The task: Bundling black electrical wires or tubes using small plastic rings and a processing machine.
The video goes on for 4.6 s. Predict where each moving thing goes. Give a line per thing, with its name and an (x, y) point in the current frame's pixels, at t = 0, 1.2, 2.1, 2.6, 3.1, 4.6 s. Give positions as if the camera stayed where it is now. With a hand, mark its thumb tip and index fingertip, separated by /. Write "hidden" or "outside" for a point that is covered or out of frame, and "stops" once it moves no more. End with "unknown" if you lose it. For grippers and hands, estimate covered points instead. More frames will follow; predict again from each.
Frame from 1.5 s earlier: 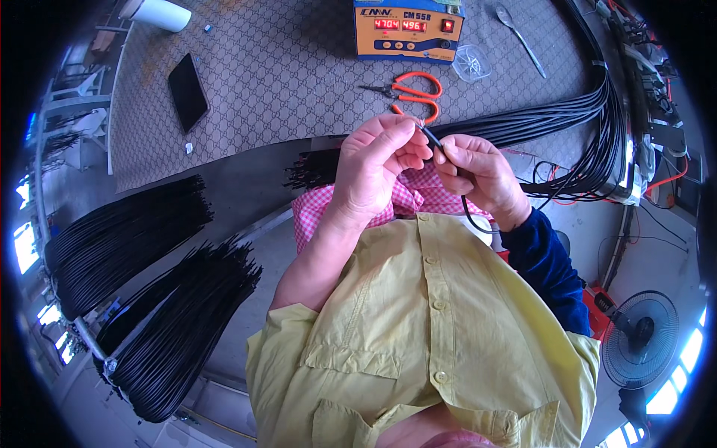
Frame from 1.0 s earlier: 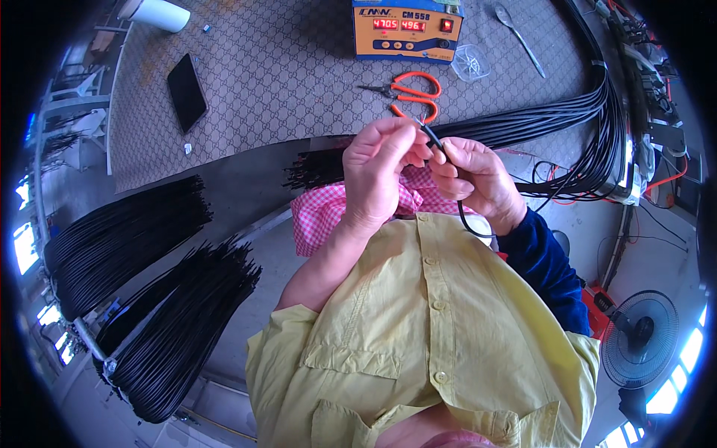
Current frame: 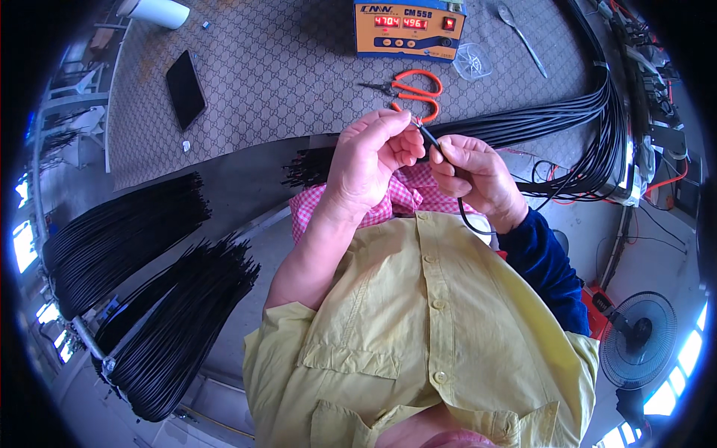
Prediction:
black cable: (462, 209) (473, 197) (535, 169) (534, 167) (550, 179) (521, 89)
left hand: (396, 111)/(409, 121) (396, 114)/(418, 119) (402, 129)/(407, 126) (395, 135)/(400, 130) (396, 136)/(401, 132) (386, 131)/(396, 131)
right hand: (449, 141)/(440, 158) (449, 149)/(452, 148) (507, 86)/(505, 77) (509, 69)/(503, 68) (508, 59)/(502, 58) outside

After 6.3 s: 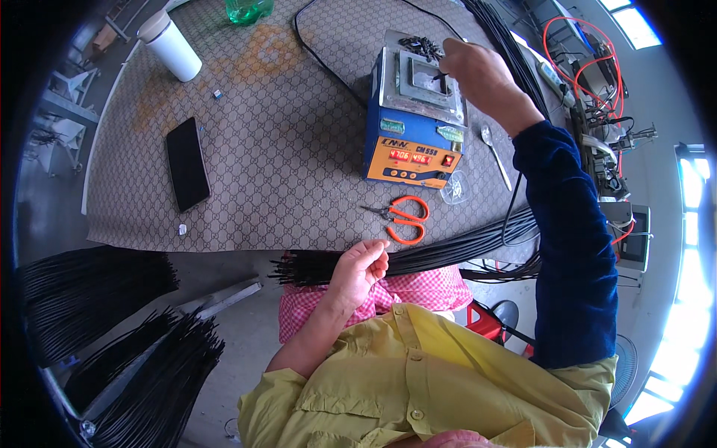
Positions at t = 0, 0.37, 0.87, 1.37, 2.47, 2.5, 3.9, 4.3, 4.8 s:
black cable: (512, 202) (527, 217) (525, 220) (529, 229) (511, 221) (518, 220) (530, 240) (504, 211) (451, 249)
left hand: (378, 245)/(386, 245) (379, 245)/(386, 245) (379, 245)/(387, 245) (379, 247)/(389, 248) (411, 179)/(422, 185) (412, 187)/(421, 192) (391, 226)/(395, 234) (396, 227)/(401, 226) (413, 195)/(416, 186)
right hand: (455, 67)/(451, 68) (456, 73)/(455, 71) (449, 70)/(451, 72) (458, 75)/(456, 72) (466, 134)/(456, 125) (468, 127)/(458, 116) (448, 74)/(447, 74) (455, 109)/(451, 105) (444, 179)/(439, 174)

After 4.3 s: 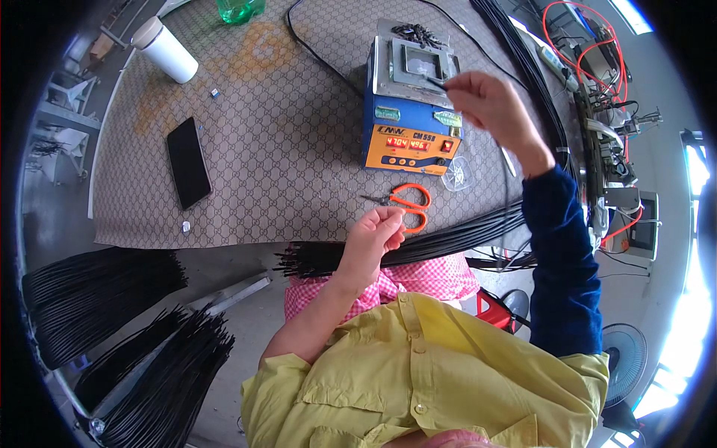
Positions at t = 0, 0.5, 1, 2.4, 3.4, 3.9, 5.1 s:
black cable: (506, 196) (452, 236) (440, 251) (484, 194) (483, 189) (430, 244) (390, 267)
orange-handled scissors: (403, 204) (403, 204) (403, 204) (403, 204) (403, 204) (403, 204) (419, 222)
left hand: (397, 216)/(402, 215) (409, 181)/(413, 172) (410, 178)/(417, 170) (382, 192)/(391, 190) (382, 194)/(391, 193) (392, 169)/(402, 160) (363, 200)/(367, 188)
right hand: (451, 94)/(447, 89) (442, 165)/(437, 159) (430, 185)/(424, 179) (454, 82)/(450, 78) (450, 83)/(445, 80) (414, 174)/(409, 168) (402, 221)/(399, 233)

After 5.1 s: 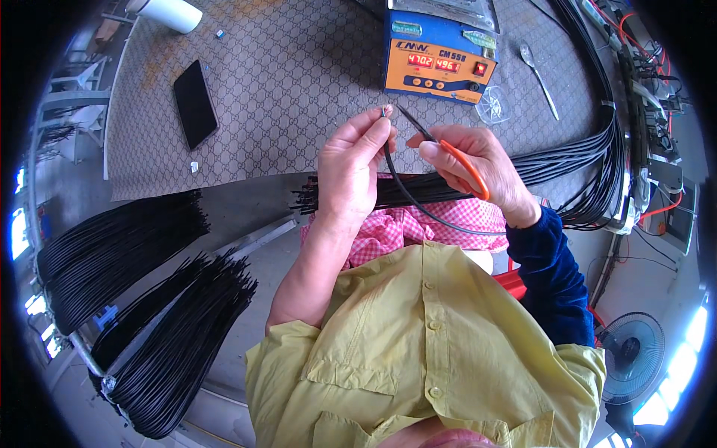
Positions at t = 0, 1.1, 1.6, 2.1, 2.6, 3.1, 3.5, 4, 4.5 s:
right hand: (426, 145)/(424, 162) (421, 155)/(420, 145) (419, 151)/(419, 145) (419, 149)/(436, 147) (420, 155)/(427, 158) (417, 158)/(433, 166) (413, 157)/(433, 163) (411, 157)/(426, 158) (412, 158)/(423, 151)

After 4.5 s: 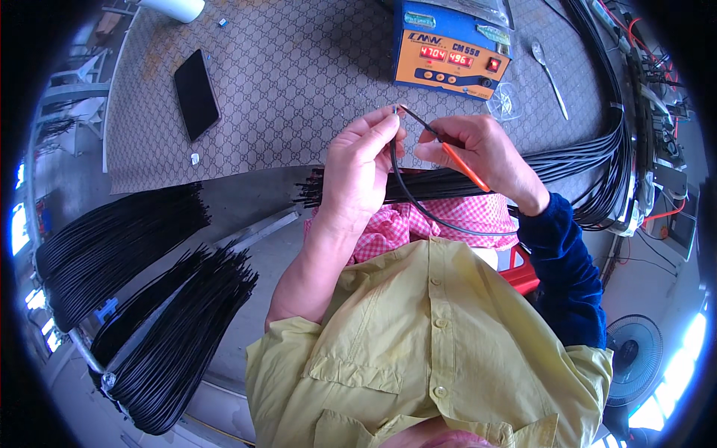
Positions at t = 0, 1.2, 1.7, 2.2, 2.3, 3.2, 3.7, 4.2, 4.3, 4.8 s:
black cable: (414, 205) (430, 212) (475, 240) (524, 227) hidden hidden hidden hidden hidden hidden
orange-handled scissors: (450, 151) (438, 122) stops
black cable: hidden hidden hidden hidden hidden (514, 214) (431, 197) (453, 210) (461, 214) (477, 200)
left hand: (387, 116)/(398, 109) (391, 128)/(400, 122) (451, 145)/(461, 138) (451, 200)/(455, 202) (435, 194)/(438, 194) (456, 227)/(472, 221) (466, 216)/(469, 211) (450, 206)/(448, 190) (450, 202)/(455, 196) (480, 168)/(467, 180)
right hand: (423, 154)/(433, 146) (437, 142)/(436, 133) (460, 218)/(462, 209) (523, 245)/(527, 244) (520, 243)/(525, 244) (569, 201)/(564, 208) (459, 215)/(461, 199) (460, 217)/(464, 215) (472, 227)/(472, 227) (486, 208)/(486, 204)

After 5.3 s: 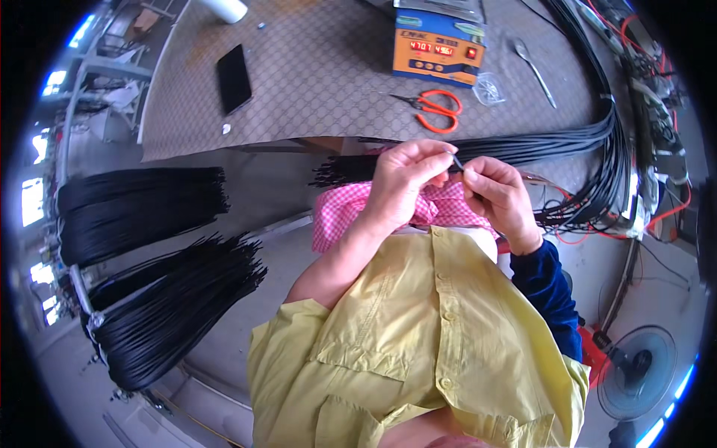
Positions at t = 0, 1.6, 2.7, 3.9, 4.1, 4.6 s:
left hand: (445, 156)/(451, 150) (440, 152)/(444, 147) (429, 136)/(442, 149) (436, 140)/(449, 156) stops

